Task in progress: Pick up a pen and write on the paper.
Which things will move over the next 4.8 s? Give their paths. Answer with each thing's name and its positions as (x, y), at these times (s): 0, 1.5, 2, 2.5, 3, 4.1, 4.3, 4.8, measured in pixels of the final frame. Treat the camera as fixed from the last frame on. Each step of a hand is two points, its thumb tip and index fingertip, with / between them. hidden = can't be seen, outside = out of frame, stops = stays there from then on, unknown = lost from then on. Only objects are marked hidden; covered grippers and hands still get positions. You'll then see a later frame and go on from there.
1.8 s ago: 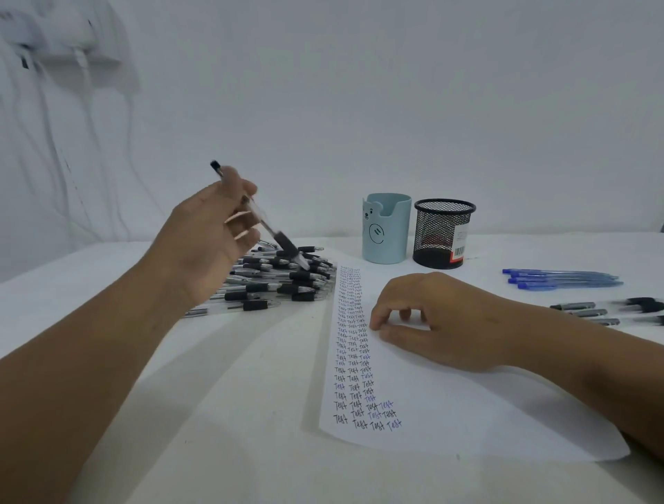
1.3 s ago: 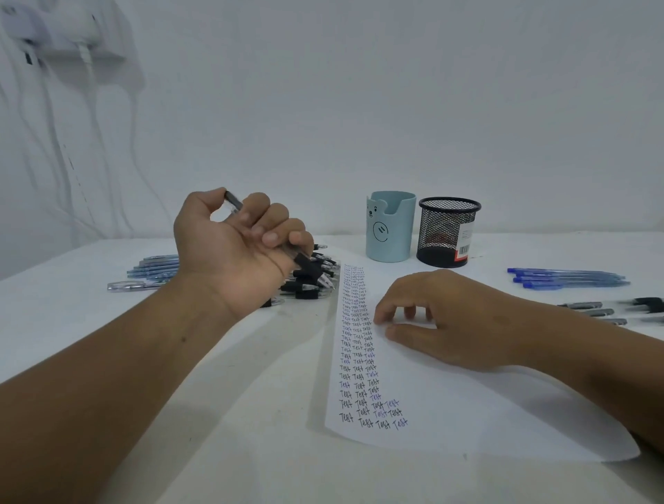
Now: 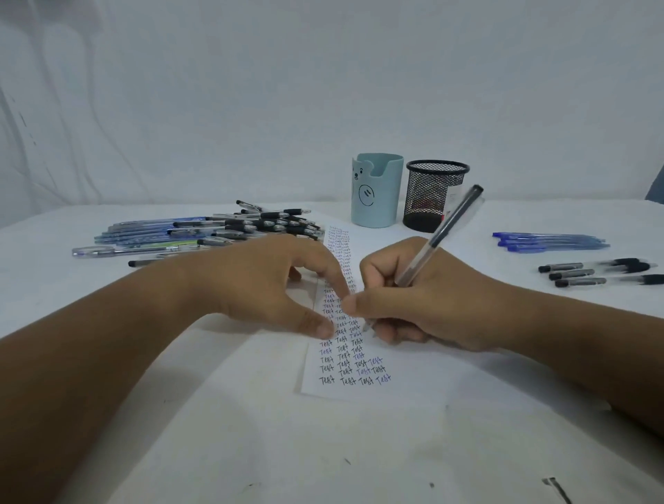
black gel pen: (423, 257) (417, 269) (418, 267) (415, 264) (432, 209) (572, 232) (612, 248) (584, 260)
left hand: (340, 336)/(355, 301) (337, 337)/(357, 299) (338, 337)/(356, 300) (339, 336)/(357, 298) (343, 322)/(357, 298) (363, 305)/(361, 285) (362, 305)/(366, 280) (364, 304)/(368, 280)
right hand: (342, 308)/(388, 316) (355, 324)/(398, 324) (360, 322)/(401, 321) (362, 320)/(404, 315) (392, 191)/(397, 211) (547, 238)/(530, 237) (572, 261)/(555, 254) (545, 238)/(530, 242)

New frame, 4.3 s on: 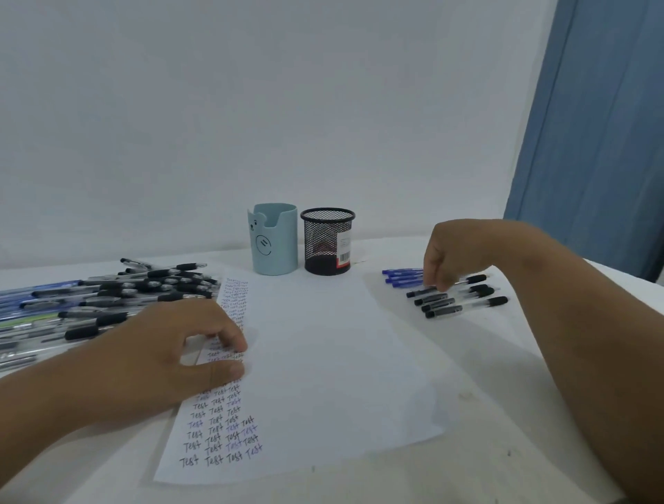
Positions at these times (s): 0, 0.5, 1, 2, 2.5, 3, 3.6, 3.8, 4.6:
black gel pen: (450, 286) (435, 300) stops
blue ballpoint pen: hidden hidden hidden hidden outside (93, 268) (197, 282) (234, 274) (287, 323)
left hand: (242, 369)/(249, 339) (243, 367)/(251, 339) (23, 304)/(50, 301) outside/(8, 318) outside (28, 210)/(58, 264) (148, 238)/(178, 274) (170, 230)/(217, 262) (222, 404)/(241, 360)
right hand: (439, 292)/(426, 288) (416, 276)/(405, 280) (202, 366)/(197, 356) (204, 367)/(195, 361) (207, 366)/(194, 361) (229, 376)/(213, 360) (229, 328)/(238, 323) (269, 310)/(284, 323) (229, 372)/(268, 382)

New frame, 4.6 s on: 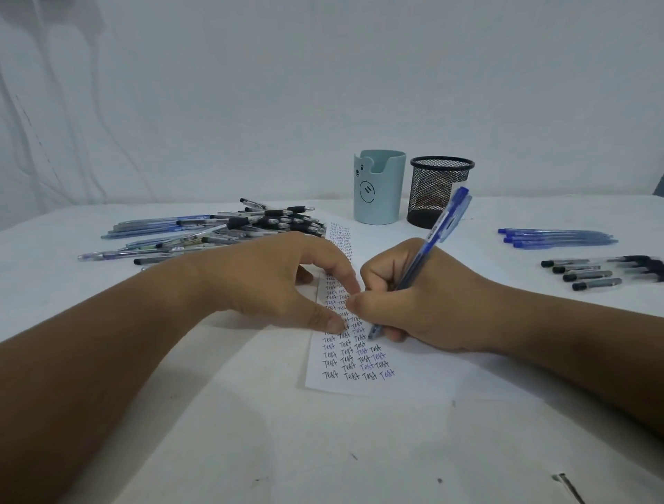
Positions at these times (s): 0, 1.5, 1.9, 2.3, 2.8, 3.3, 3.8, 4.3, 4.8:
blue ballpoint pen: (418, 263) (422, 261) (420, 261) (457, 206) (415, 210) (435, 225) (569, 245) (572, 244) (576, 244)
left hand: (349, 330)/(364, 295) (350, 331)/(365, 295) (352, 332)/(366, 295) (346, 325)/(364, 296) (350, 321)/(364, 293) (361, 297)/(363, 285) (363, 297)/(370, 284) (361, 288)/(367, 276) (251, 269)/(256, 253)
right hand: (355, 303)/(396, 317) (365, 301)/(407, 305) (364, 300)/(406, 304) (365, 213)/(389, 244) (404, 206)/(388, 221) (418, 229)/(408, 230) (553, 252)/(544, 245) (518, 224)/(492, 223) (360, 296)/(355, 298)

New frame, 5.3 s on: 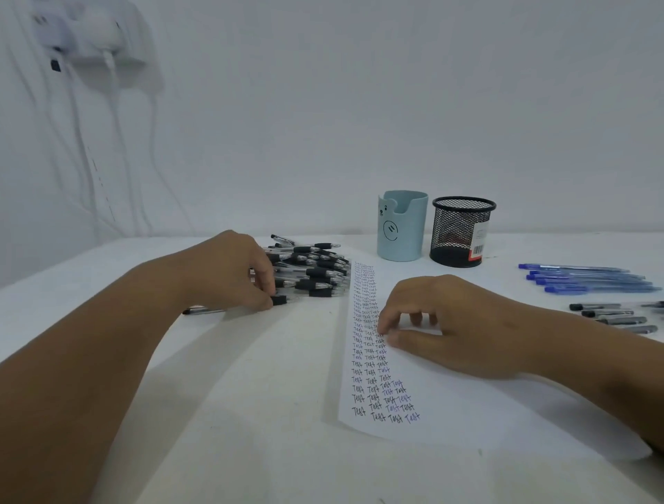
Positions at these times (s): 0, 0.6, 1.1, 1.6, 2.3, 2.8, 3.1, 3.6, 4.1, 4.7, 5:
black gel pen: (241, 306) (367, 251) (411, 250) (440, 263) (446, 305) (443, 309) (442, 308) (443, 307) (444, 304) (447, 299) (459, 253)
left hand: (272, 304)/(274, 300) (330, 238)/(326, 230) (361, 281)/(350, 285) (383, 315)/(381, 293) (365, 370)/(378, 335) (363, 367)/(376, 336) (366, 370)/(377, 334) (365, 367)/(376, 335) (364, 366)/(376, 335) (366, 364)/(377, 335) (373, 347)/(374, 332)
right hand: (389, 336)/(380, 337) (409, 256)/(387, 275) (442, 224)/(400, 240) (402, 282)/(431, 262) (373, 347)/(414, 347) (381, 353)/(419, 352) (380, 352)/(419, 352) (383, 351)/(424, 347) (389, 348)/(426, 345) (387, 340)/(428, 337) (412, 239)/(429, 262)

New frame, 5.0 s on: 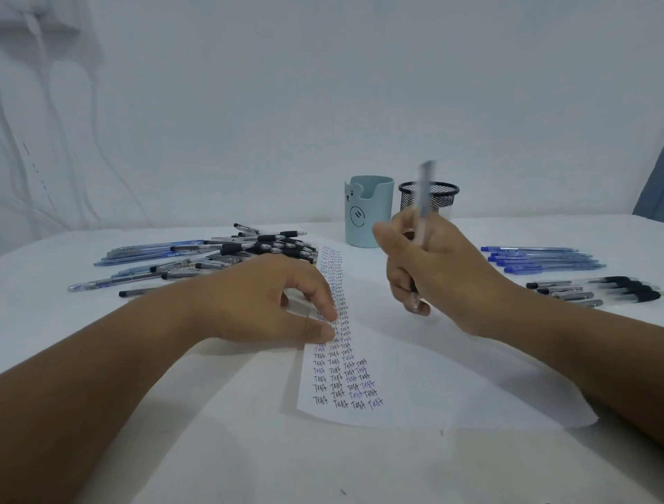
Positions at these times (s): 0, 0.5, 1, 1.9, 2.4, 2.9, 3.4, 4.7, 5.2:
blue ballpoint pen: (555, 267) (555, 267) (555, 267) (555, 267) (536, 256) (529, 255) stops
black gel pen: (421, 235) (398, 249) (489, 254) (567, 276) stops
blue ballpoint pen: hidden hidden hidden hidden hidden hidden hidden (162, 254) (190, 188)
bunch of blue pens: (538, 255) (538, 255) (538, 255) (538, 255) (525, 249) (515, 247) stops
left hand: (338, 334)/(339, 319) (339, 322)/(337, 319) (355, 317)/(352, 311) (351, 322)/(353, 309) (363, 317)/(356, 304) (349, 309)/(356, 297) (196, 249)/(215, 246) (144, 259)/(151, 254) (149, 179)/(154, 182)
right hand: (375, 222)/(392, 245) (383, 249)/(393, 268) (476, 257)/(471, 253) (546, 265)/(522, 240) (537, 252)/(501, 244) (520, 241)/(491, 235) (326, 279)/(314, 280) (301, 303)/(293, 309) (302, 269)/(290, 264)

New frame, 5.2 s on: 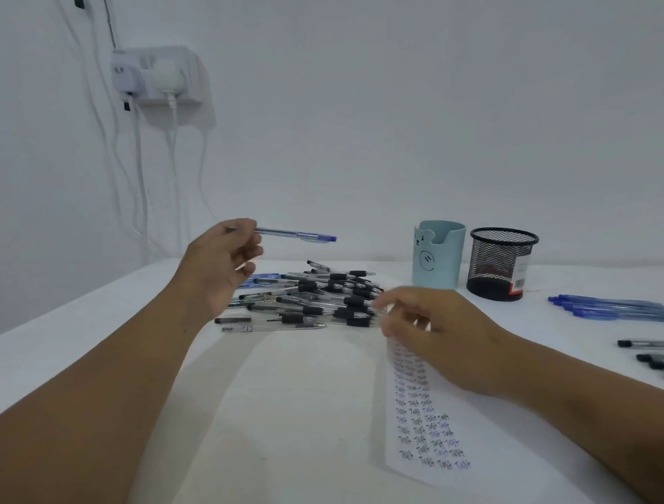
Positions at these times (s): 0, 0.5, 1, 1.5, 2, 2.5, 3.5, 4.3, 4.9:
blue ballpoint pen: (282, 233) (423, 264) (432, 264) (493, 301) (488, 328) (479, 333) (480, 333) (478, 331) (509, 292)
left hand: (252, 225)/(255, 227) (385, 301)/(384, 295) (390, 299)/(392, 294) (405, 369)/(411, 346) (412, 390)/(413, 365) (406, 388)/(414, 362) stops
right hand: (382, 315)/(369, 308) (454, 239)/(414, 252) (455, 235)/(415, 266) (449, 314)/(444, 324) (408, 355)/(444, 375) (422, 375)/(468, 384) (423, 376)/(469, 380) (430, 373)/(472, 375) (436, 299)/(471, 333)

